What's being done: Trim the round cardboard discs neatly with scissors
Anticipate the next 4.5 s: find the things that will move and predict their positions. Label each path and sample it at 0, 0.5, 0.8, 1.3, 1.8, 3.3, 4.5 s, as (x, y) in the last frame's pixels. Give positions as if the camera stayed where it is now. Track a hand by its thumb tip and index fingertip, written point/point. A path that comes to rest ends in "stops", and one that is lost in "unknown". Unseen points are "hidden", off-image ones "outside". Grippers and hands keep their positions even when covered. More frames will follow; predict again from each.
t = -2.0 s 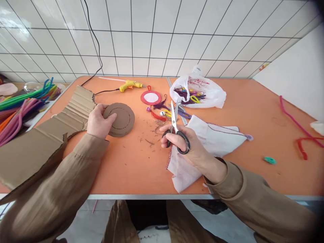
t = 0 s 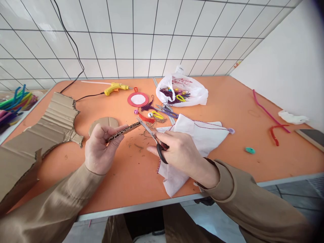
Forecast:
black-handled scissors: (154, 136) (157, 135) (163, 140) (155, 146) (152, 148) (151, 149) hidden
cardboard disc with a scored inner circle: (124, 132) (124, 130) (129, 138) (122, 153) (121, 157) (123, 160) (132, 148)
left hand: (123, 134)/(112, 136) (123, 134)/(110, 134) (123, 132)/(113, 132) (126, 132)/(125, 134) (127, 137)/(128, 138) (129, 138)/(131, 140) (124, 132)/(120, 134)
right hand: (147, 147)/(162, 149) (147, 143)/(165, 148) (149, 149)/(158, 144) (147, 164)/(143, 139) (145, 163)/(144, 141) (143, 165)/(142, 141) unknown

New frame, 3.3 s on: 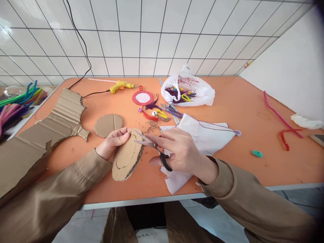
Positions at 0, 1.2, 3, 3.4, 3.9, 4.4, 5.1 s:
black-handled scissors: (155, 146) hidden (166, 125) (162, 129) (167, 125) (169, 124) (164, 125)
cardboard disc with a scored inner circle: (128, 155) (136, 144) (140, 134) (138, 134) (143, 132) (145, 128) (139, 132)
plain cardboard disc: (109, 126) (109, 126) (109, 126) (109, 126) (109, 126) (110, 125) (125, 119)
left hand: (134, 134)/(135, 136) (129, 128)/(124, 130) (140, 144)/(139, 136) (131, 128)/(129, 134) (123, 123)/(121, 131) (115, 127)/(103, 113) (122, 121)/(115, 125)

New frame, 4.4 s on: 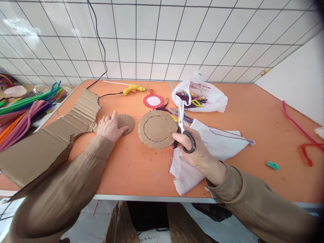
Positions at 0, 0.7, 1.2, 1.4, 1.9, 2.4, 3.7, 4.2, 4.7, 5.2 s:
cardboard disc with a scored inner circle: (157, 129) (151, 132) (154, 132) (154, 132) (153, 133) (154, 134) (154, 132) (152, 131) (130, 123) (132, 126)
plain cardboard disc: (122, 124) (140, 119) hidden hidden hidden hidden hidden hidden (129, 132) hidden
left hand: (127, 126)/(116, 112) (137, 120)/(130, 124) (143, 123)/(139, 128) (142, 123)/(140, 130) (143, 124)/(141, 133) (142, 126)/(140, 135) (152, 136)/(147, 127) (149, 133)/(148, 129) (130, 123)/(128, 124) (128, 124)/(125, 118)
right hand: (170, 134)/(173, 140) (165, 136)/(169, 139) (168, 134)/(169, 132) (167, 133)/(169, 132) (168, 133)/(168, 132) (167, 133)/(167, 131) (168, 133)/(171, 134) (168, 132)/(168, 134) stops

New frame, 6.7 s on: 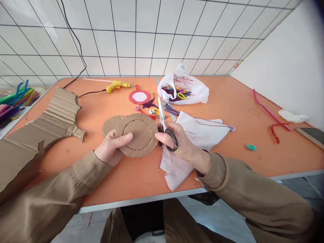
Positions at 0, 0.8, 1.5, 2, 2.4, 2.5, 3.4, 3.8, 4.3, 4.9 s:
black-handled scissors: (164, 125) (163, 126) (160, 132) (165, 129) (169, 122) (169, 122) (170, 122) (171, 122) (174, 121) (180, 119)
cardboard disc with a scored inner circle: (137, 135) (138, 135) (137, 146) (138, 143) (143, 136) (142, 135) (142, 131) (144, 135) (143, 131) (146, 135)
left hand: (136, 134)/(139, 125) (136, 134)/(141, 129) (133, 132)/(134, 134) (133, 134)/(134, 133) (141, 140)/(142, 138) (142, 139)/(142, 138) (138, 138)/(134, 131) (138, 144)/(134, 141) (140, 142)/(134, 140) (135, 140)/(131, 140)
right hand: (153, 134)/(160, 138) (153, 136)/(162, 141) (152, 142)/(153, 140) (153, 139)/(153, 136) (157, 129)/(157, 128) (156, 130)/(157, 128) unknown

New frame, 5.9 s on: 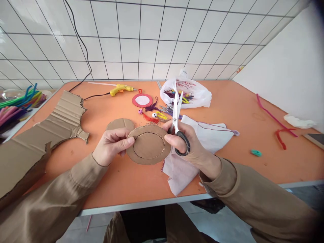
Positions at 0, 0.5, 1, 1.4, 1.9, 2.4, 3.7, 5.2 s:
black-handled scissors: (175, 124) (175, 121) (173, 122) (173, 123) (178, 121) (152, 145) (152, 144) (154, 152)
cardboard disc with a scored inner circle: (149, 144) (151, 139) (149, 139) (148, 131) (125, 112) (126, 112) (127, 118) (81, 103)
left hand: (140, 138)/(130, 148) (136, 136)/(138, 147) (141, 138)/(138, 143) (143, 142)/(136, 146) (132, 127)/(127, 129) (133, 128)/(129, 131) (137, 132)/(134, 131) (98, 113)/(97, 111)
right hand: (162, 136)/(166, 137) (162, 129)/(167, 133) (163, 132)/(166, 136) (161, 132)/(168, 136) (169, 125)/(164, 129) (166, 145)/(147, 164) (163, 137)/(147, 160) (174, 151)/(156, 176)

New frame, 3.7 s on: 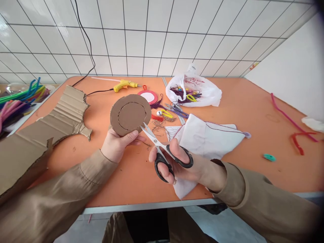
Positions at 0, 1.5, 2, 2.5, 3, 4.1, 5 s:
black-handled scissors: (157, 144) (160, 153) (164, 139) (164, 142) (164, 138) (166, 132) (176, 121)
cardboard disc with a scored inner circle: (131, 115) (83, 98) (118, 114) (125, 117) (132, 120) (132, 119) (138, 124)
left hand: (141, 131)/(138, 129) (101, 109)/(100, 107) (127, 124)/(125, 125) (134, 127)/(130, 129) (139, 132)/(134, 134) (136, 131)/(134, 129) (137, 137)/(139, 133)
right hand: (169, 137)/(151, 161) (182, 154)/(161, 178) (180, 137)/(159, 161) (180, 139)/(159, 161) (178, 136)/(158, 158) (184, 132)/(158, 152) (171, 127)/(163, 128)

